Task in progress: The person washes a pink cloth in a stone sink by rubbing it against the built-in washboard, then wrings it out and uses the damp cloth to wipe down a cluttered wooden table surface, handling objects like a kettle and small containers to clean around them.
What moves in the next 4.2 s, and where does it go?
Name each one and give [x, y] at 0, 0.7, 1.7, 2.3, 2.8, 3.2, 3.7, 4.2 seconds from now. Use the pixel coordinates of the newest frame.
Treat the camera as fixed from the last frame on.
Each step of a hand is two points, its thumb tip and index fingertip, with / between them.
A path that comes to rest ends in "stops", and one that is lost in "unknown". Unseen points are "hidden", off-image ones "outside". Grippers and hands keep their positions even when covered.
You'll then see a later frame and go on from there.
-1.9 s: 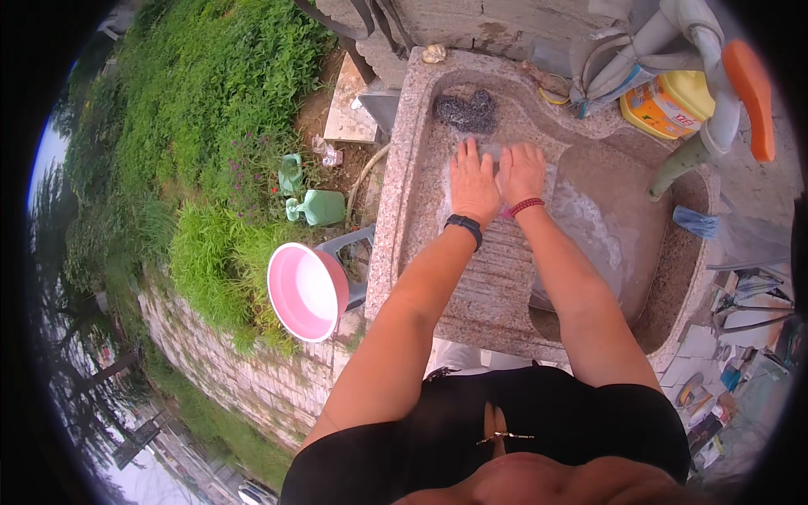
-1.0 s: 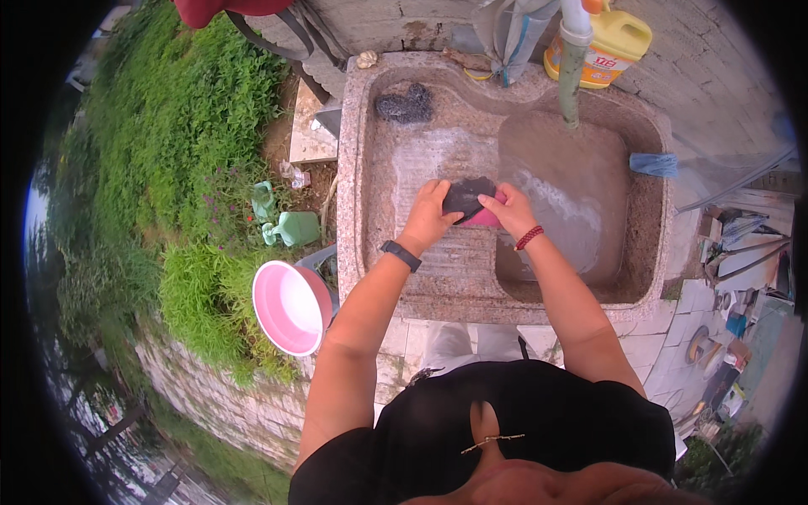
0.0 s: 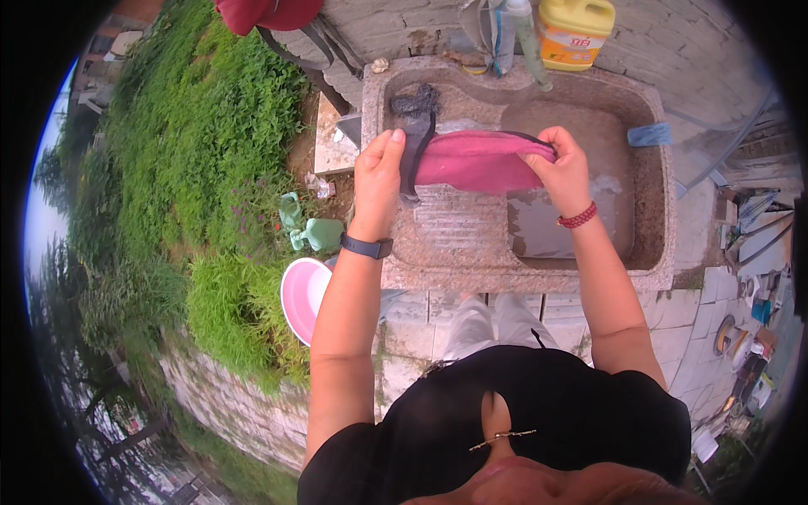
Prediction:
pink and dark gray cloth: [470, 162] [469, 180] [437, 207] [459, 207] [460, 187] [468, 193] [459, 187] [464, 194]
left hand: [401, 137]/[410, 137] [386, 175]/[376, 143] [401, 233]/[408, 209] [476, 248]/[472, 229] [481, 254]/[473, 238] [480, 239]/[475, 225] [458, 188]/[455, 184] [464, 204]/[463, 194]
right hand: [521, 154]/[532, 146] [528, 158]/[517, 141] [489, 164]/[486, 154] [454, 182]/[464, 176] [443, 126]/[453, 124] [457, 145]/[466, 147] [459, 174]/[467, 177] [465, 206]/[471, 208]

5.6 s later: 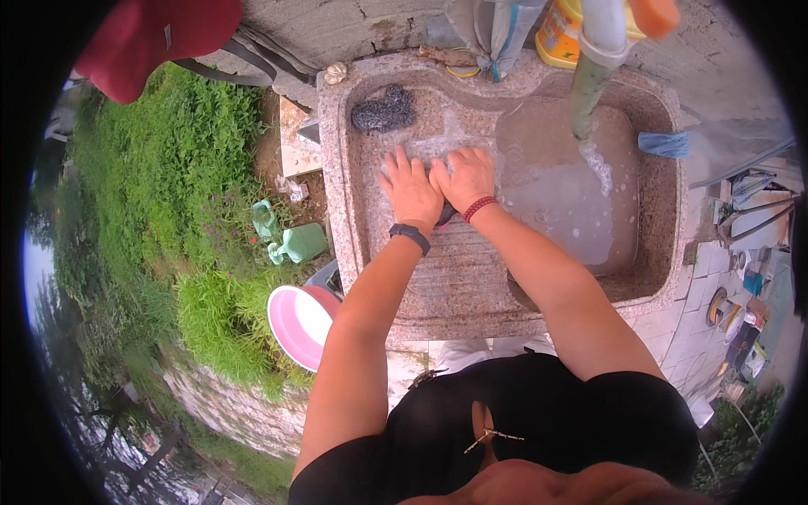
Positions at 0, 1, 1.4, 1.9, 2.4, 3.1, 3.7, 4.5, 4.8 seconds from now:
pink and dark gray cloth: [441, 196] [447, 181] [458, 196] [452, 224] [469, 243] [557, 213] [529, 220] [564, 184] [558, 190]
left hand: [433, 172]/[418, 164] [440, 169]/[435, 155] [449, 186]/[439, 171] [446, 227]/[450, 202] [460, 257]/[461, 237] [526, 204]/[521, 176] [516, 203]/[536, 201] [548, 211]/[548, 192] [542, 206]/[542, 188]
right hand: [439, 161]/[449, 162] [443, 156]/[456, 152] [453, 178]/[462, 173] [451, 217]/[460, 213] [461, 247]/[474, 247] [587, 178]/[588, 196] [534, 228]/[535, 227] [563, 199]/[569, 173] [564, 203]/[564, 176]

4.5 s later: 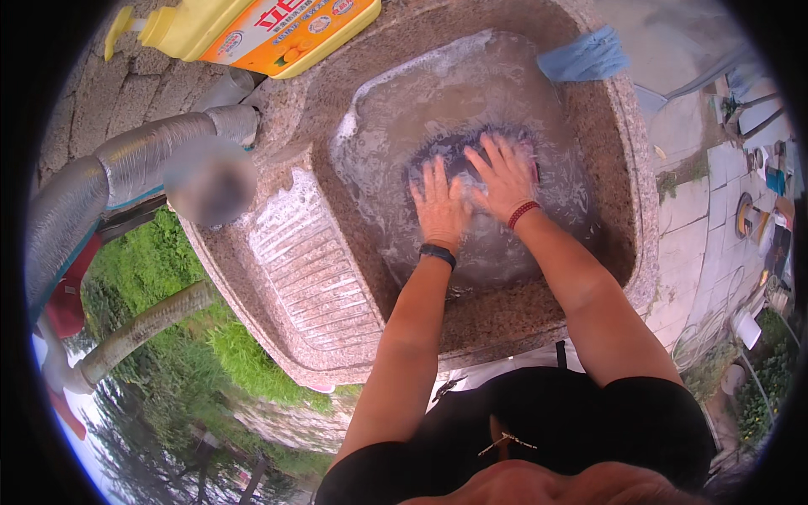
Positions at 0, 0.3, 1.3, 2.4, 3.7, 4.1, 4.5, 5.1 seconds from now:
pink and dark gray cloth: [472, 164] [471, 172] [461, 184] [472, 186] [466, 180] [389, 235] [308, 282] [325, 295]
left hand: [463, 203]/[456, 181] [457, 197]/[452, 175] [359, 181]/[352, 162] [391, 172]/[377, 163] [436, 215]/[433, 215] [316, 280]/[307, 281] [348, 344]/[342, 338] [399, 342]/[368, 306]
right hand: [474, 185]/[469, 151] [480, 188]/[471, 152] [535, 115]/[536, 99] [525, 136]/[534, 114] [502, 180]/[518, 183] [441, 172]/[454, 161] [296, 223]/[292, 196] [317, 281]/[322, 269]

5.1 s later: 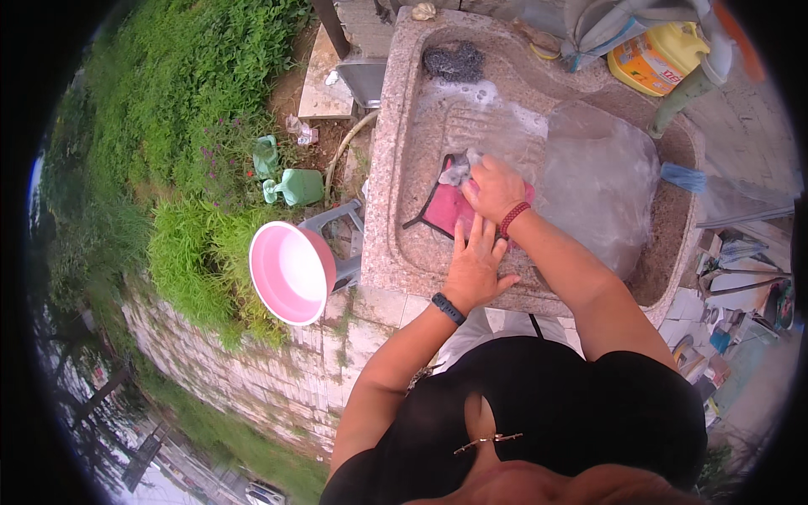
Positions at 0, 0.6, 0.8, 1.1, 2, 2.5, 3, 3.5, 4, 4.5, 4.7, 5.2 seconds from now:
pink and dark gray cloth: [462, 202] [467, 202] [478, 173] [465, 203] [582, 176] [581, 198] [503, 179] [463, 187] [473, 164] [480, 166] [486, 191] [477, 180]
left hand: [517, 276]/[502, 233] [519, 277]/[504, 239] [519, 273]/[505, 236] [516, 275]/[502, 239] [489, 263]/[479, 250] [489, 261]/[480, 245] [486, 193]/[475, 160] [459, 201]/[453, 194] [469, 143]/[462, 134] [477, 141]/[472, 134] [480, 199]/[484, 188] [469, 189]/[472, 146]
right hand: [466, 186]/[477, 179] [465, 159]/[472, 151] [469, 103]/[481, 102] [477, 174]/[488, 171] [570, 205]/[578, 202] [570, 212]/[576, 208] [525, 174]/[535, 163] [471, 199]/[475, 196] [477, 139]/[480, 138] [485, 137]/[489, 139] [486, 191]/[491, 191] [476, 208]/[477, 147]

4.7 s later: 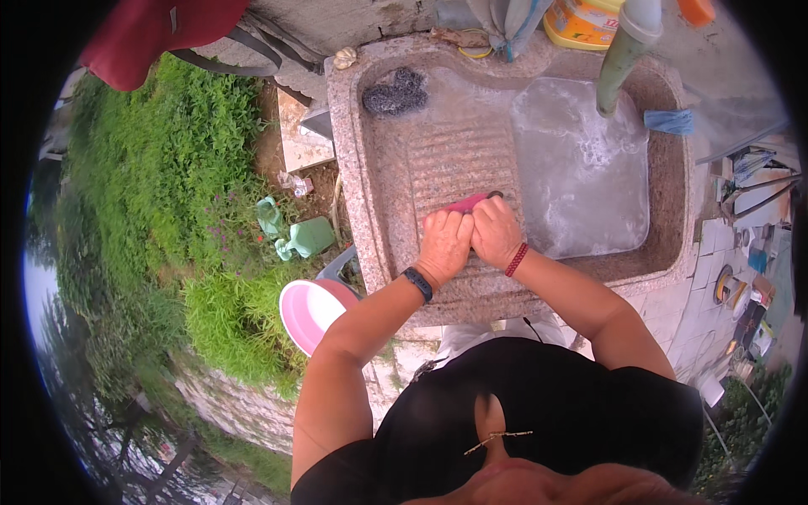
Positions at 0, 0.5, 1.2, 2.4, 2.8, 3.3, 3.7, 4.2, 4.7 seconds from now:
pink and dark gray cloth: [468, 212] [456, 205] [591, 229] [603, 212] [590, 201] [560, 216] [571, 204] [589, 224] [576, 233]
left hand: [466, 221]/[465, 209] [453, 214]/[441, 173] [548, 184]/[607, 155] [618, 218]/[611, 222] [586, 183]/[584, 200] [577, 214]/[570, 211] [543, 167]/[546, 173] [561, 231]/[557, 212] [578, 238]/[573, 246]
right hand: [468, 212]/[474, 210] [465, 230]/[445, 173] [598, 230]/[575, 241] [603, 189]/[593, 179] [593, 260]/[598, 253] [523, 254]/[522, 252] [596, 223]/[598, 191] [629, 192]/[610, 195] [583, 254]/[592, 214]

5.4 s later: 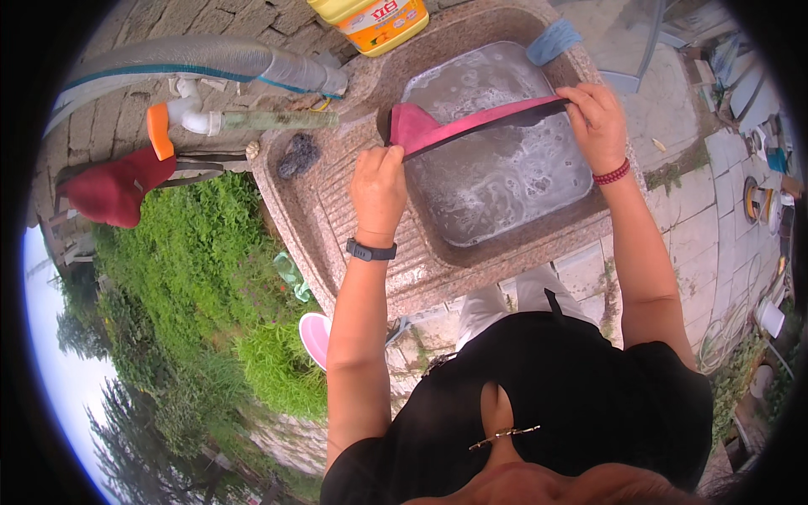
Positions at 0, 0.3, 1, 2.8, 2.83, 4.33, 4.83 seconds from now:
pink and dark gray cloth: [465, 125] [485, 160] [496, 131] [416, 204] [416, 205] [315, 256] [372, 227]
left hand: [405, 167]/[403, 153] [436, 227]/[430, 212] [430, 228]/[425, 219] [412, 191]/[397, 166] [407, 195]/[396, 173] [286, 265]/[290, 201] [374, 208]/[363, 198]
right hand: [572, 105]/[565, 96] [553, 185]/[548, 172] [488, 167]/[473, 147] [413, 201]/[405, 199] [416, 197]/[408, 197] [339, 246]/[319, 262] [357, 242]/[364, 241]

